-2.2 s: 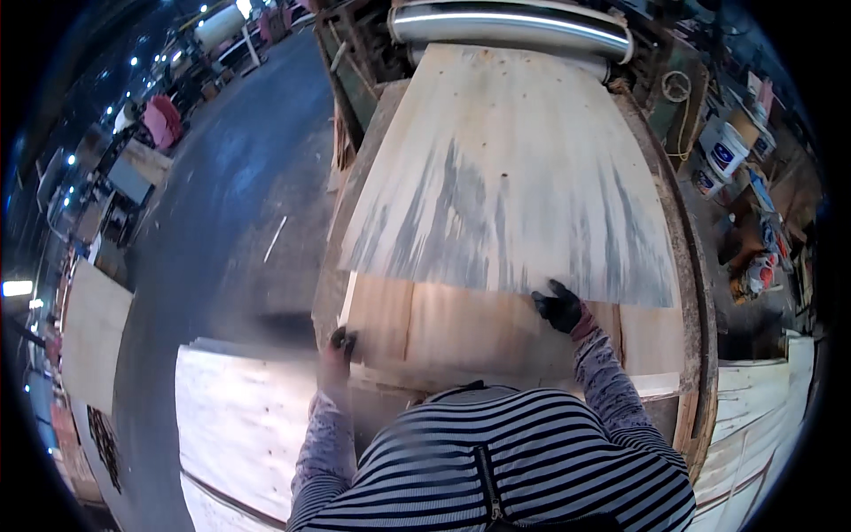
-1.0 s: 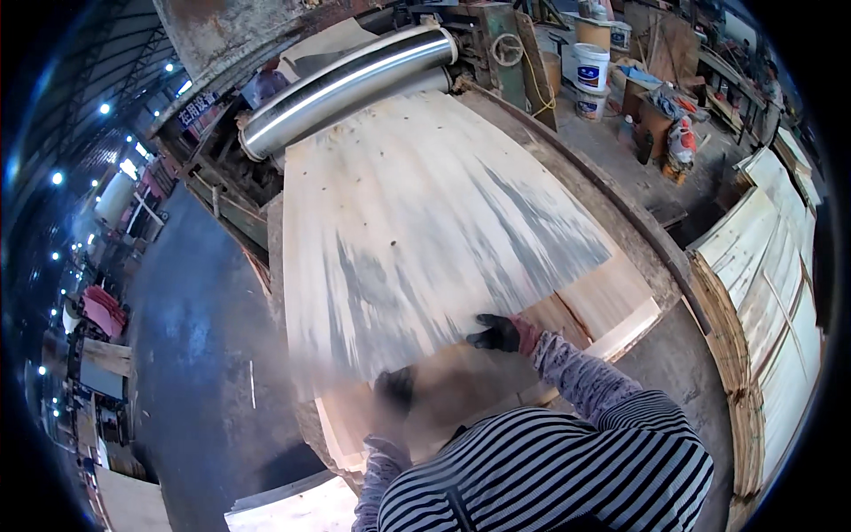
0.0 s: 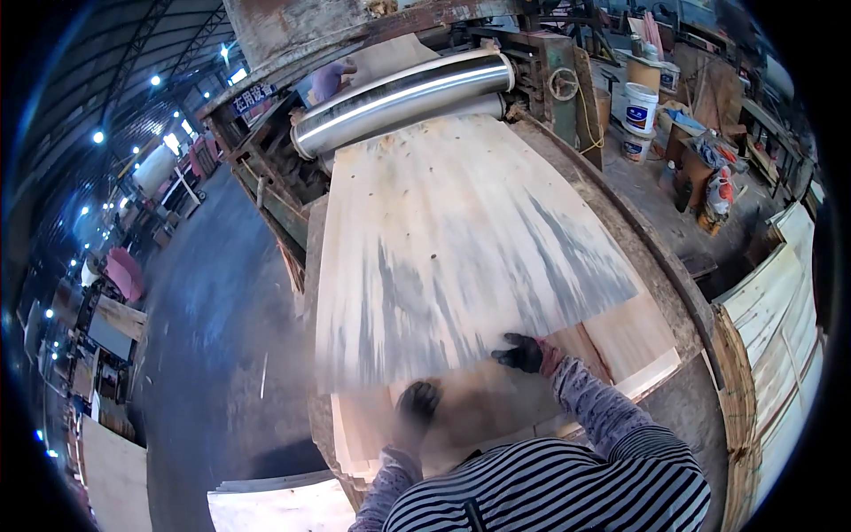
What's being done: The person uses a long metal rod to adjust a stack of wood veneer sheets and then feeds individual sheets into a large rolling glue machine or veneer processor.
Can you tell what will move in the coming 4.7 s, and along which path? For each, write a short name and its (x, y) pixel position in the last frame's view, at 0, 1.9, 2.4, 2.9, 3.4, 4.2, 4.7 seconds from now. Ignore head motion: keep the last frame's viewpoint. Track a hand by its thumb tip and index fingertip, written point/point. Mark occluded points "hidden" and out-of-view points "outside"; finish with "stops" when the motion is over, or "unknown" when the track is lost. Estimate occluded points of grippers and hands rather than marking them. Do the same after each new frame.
veneer sheet with reddish-brown streaks: (499, 399) (435, 276) (431, 239) (409, 189) (398, 157) hidden hidden
pale veneer sheet with small knot: hidden (429, 446) (429, 446) (429, 446) (449, 289) (441, 244) (417, 204)
left hand: (418, 395)/(429, 393) (316, 408)/(320, 409) (343, 405)/(337, 394) (409, 446)/(394, 428) unknown
right hand: (510, 335)/(498, 339) (522, 390)/(503, 403) (496, 327)/(487, 351) (469, 271)/(455, 281) (524, 392)/(507, 405) (510, 323)/(491, 349) (498, 262)/(481, 272)

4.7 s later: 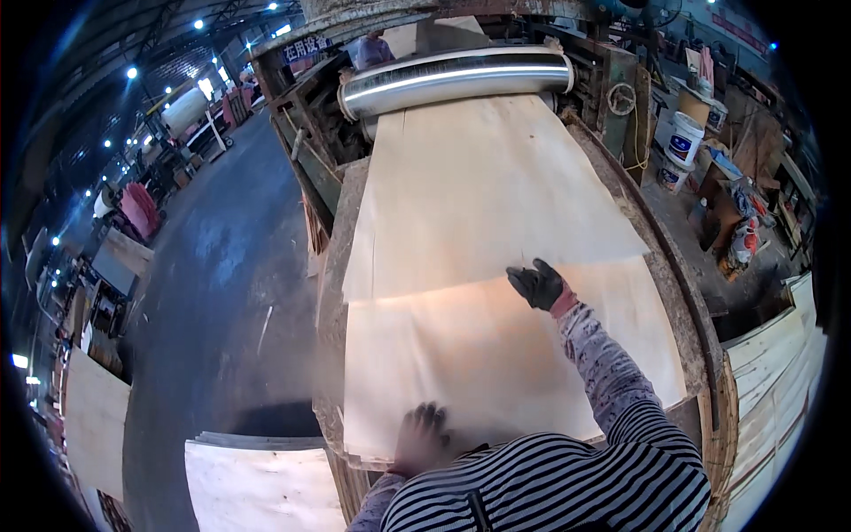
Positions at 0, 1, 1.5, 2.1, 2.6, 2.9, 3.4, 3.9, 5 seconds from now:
pale veneer sheet: (492, 359) (512, 291) (510, 276) (502, 210) (471, 164) (471, 164) hidden hidden hidden
pale veneer sheet: hidden hidden hidden (511, 372) (511, 372) (488, 284) (499, 260) (477, 206) hidden
pale veneer sheet: hidden hidden hidden hidden hidden hidden hidden (484, 381) (504, 316)
left hand: (451, 438)/(444, 410) (458, 413)/(459, 377) (455, 413)/(468, 394) (459, 375)/(468, 362) (356, 425)/(336, 405) (412, 445)/(416, 434) (429, 422)/(418, 393) (428, 456)/(420, 431) (418, 389)/(413, 369)
right hand: (539, 261)/(519, 268) (537, 438)/(525, 428) (531, 416)/(509, 420) (529, 307)/(525, 302) (539, 292)/(525, 291) (551, 439)/(539, 427) (534, 382)/(515, 392) (528, 299)/(518, 296) (568, 428)/(548, 432)

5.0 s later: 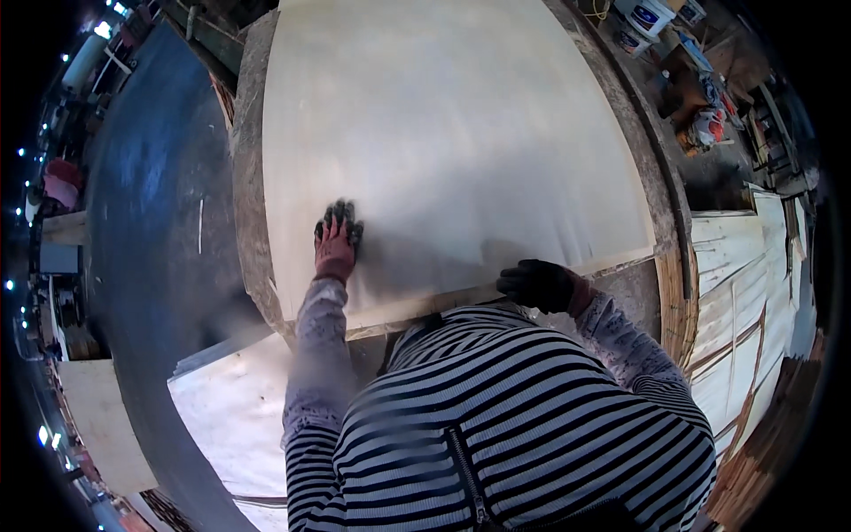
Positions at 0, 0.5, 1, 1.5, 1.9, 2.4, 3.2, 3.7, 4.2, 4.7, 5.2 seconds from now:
pale veneer sheet: (439, 140) (429, 78) (415, 62) (413, 35) outside outside hidden hidden hidden hidden hidden
pale veneer sheet with brown mark: hidden hidden hidden (436, 246) (436, 246) (436, 246) (432, 93) (432, 116) stops
left hand: (353, 239)/(344, 217) (328, 120)/(314, 102) (337, 253)/(329, 219) (314, 222)/(311, 190) (322, 248)/(296, 223) (297, 287)/(280, 272) (258, 261)/(259, 250) (238, 486)/(271, 468) outside (162, 509)/outside (622, 184)/(616, 151)
right hand: (530, 271)/(507, 275) (531, 270)/(511, 281) (538, 232)/(530, 223) (528, 153)/(522, 164) (504, 83)/(488, 83) (530, 309)/(515, 296) (529, 254)/(504, 254) (533, 261)/(515, 253) (532, 272)/(515, 276) (592, 239)/(567, 230) (692, 204)/(682, 191)

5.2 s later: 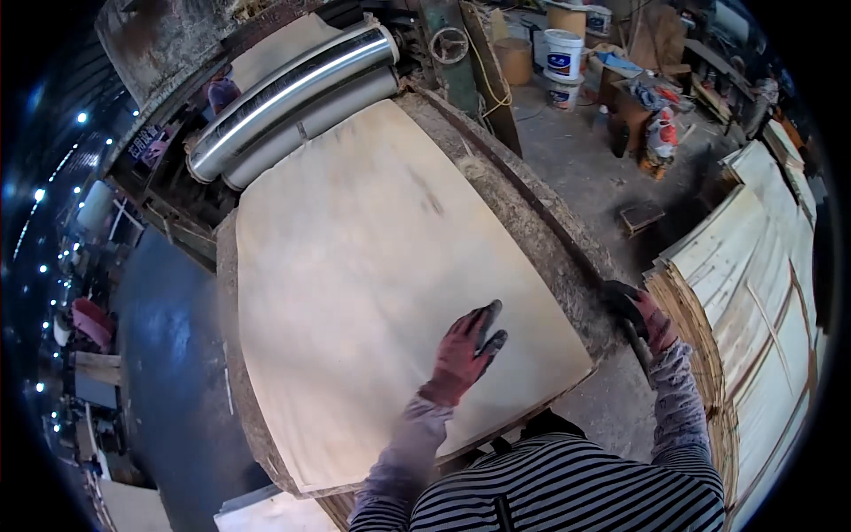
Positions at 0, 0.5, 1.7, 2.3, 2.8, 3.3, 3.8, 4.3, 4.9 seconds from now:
pale veneer sheet with brown mark: (379, 293) (365, 285) (359, 257) (358, 264) (389, 281) (380, 289) (329, 390) outside outside
left hand: (499, 344)/(490, 308) (513, 345)/(505, 319) (382, 418)/(386, 407) (403, 437)/(396, 433) (400, 487)/(405, 481) (327, 492)/(337, 474) outside/(306, 529) outside outside
right hand: (619, 299)/(606, 287) (586, 269)/(572, 247) (532, 279)/(522, 247) (532, 310)/(526, 306) (587, 330)/(576, 327) (592, 322)/(580, 321) (573, 413)/(567, 405) (356, 491)/(353, 479) (294, 526)/(294, 517)

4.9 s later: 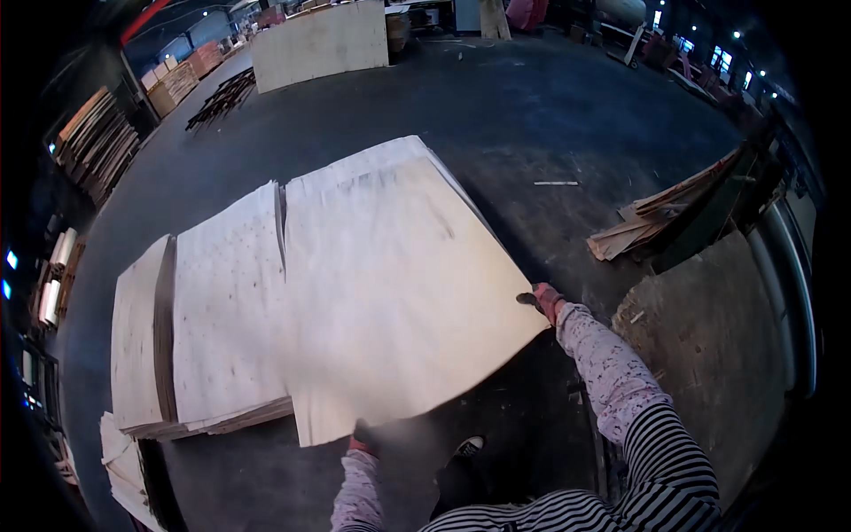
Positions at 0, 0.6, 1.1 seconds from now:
pale veneer sheet with brown mark: (392, 279) (402, 262) (455, 238)
left hand: (356, 415)/(367, 407) (392, 358)/(388, 359) (471, 401)/(476, 412)
right hand: (518, 296)/(521, 293) (553, 371)/(551, 350) (563, 513)/(560, 505)

